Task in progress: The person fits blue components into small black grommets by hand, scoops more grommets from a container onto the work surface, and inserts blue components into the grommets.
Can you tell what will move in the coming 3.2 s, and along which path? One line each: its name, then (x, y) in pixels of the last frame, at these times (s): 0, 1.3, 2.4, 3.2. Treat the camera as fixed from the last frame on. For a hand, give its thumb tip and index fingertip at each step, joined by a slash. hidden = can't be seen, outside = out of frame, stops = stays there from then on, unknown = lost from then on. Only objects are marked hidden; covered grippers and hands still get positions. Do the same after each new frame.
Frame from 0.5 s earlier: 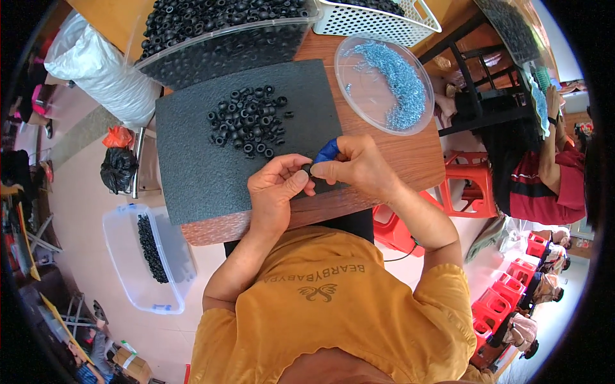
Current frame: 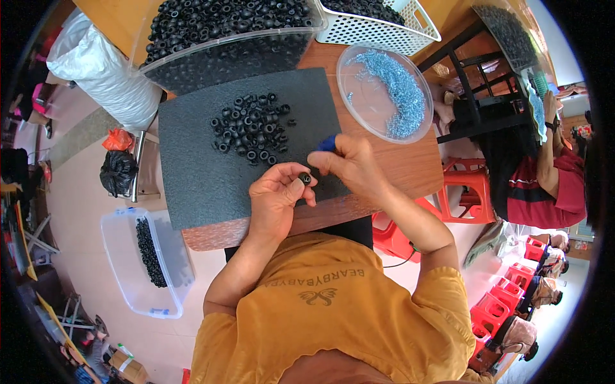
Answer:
small black grommet: (305, 179) (295, 168) (302, 175) (309, 178)
small black insert piece: (291, 123) hidden (315, 173) (315, 176)
left hand: (301, 180)/(304, 170) (293, 171)/(290, 160) (297, 176)/(302, 166) (306, 179)/(310, 169)
right hand: (312, 158)/(329, 165) (307, 192)/(314, 183) (322, 177)/(324, 170) (320, 179)/(321, 170)

